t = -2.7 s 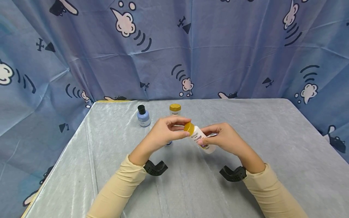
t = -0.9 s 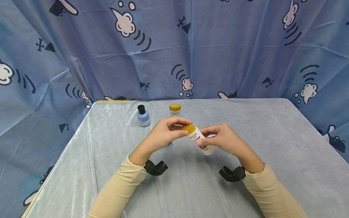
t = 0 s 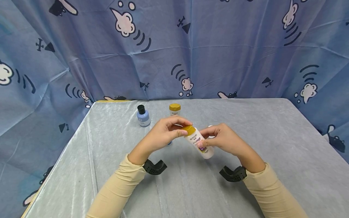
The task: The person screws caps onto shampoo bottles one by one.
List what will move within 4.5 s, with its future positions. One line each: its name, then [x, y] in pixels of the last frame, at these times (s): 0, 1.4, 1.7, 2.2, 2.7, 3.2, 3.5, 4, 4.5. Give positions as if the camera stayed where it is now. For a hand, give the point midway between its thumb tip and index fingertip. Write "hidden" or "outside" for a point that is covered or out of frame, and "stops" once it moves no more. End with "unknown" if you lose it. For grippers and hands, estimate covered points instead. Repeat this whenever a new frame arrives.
white shampoo bottle with purple label: [200, 144] [197, 133] [198, 134] [199, 138] stops
gold bottle cap: [189, 130] [186, 122] [186, 123] [187, 125] [188, 121] stops
left hand: [195, 129] [193, 123] [194, 124] [194, 126] [194, 121] stops
right hand: [202, 142] [198, 133] [199, 133] stops

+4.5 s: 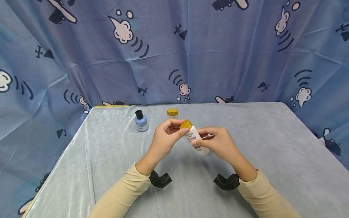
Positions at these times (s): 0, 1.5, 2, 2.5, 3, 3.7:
white shampoo bottle with purple label: [197, 140] [195, 145] [196, 124] [203, 111] [205, 113] [205, 122]
gold bottle cap: [186, 125] [187, 129] [192, 110] [200, 96] [205, 99] [206, 110]
left hand: [192, 126] [194, 128] [196, 113] [205, 99] [209, 102] [210, 113]
right hand: [198, 138] [198, 142] [201, 123] [208, 107] [210, 109] [210, 118]

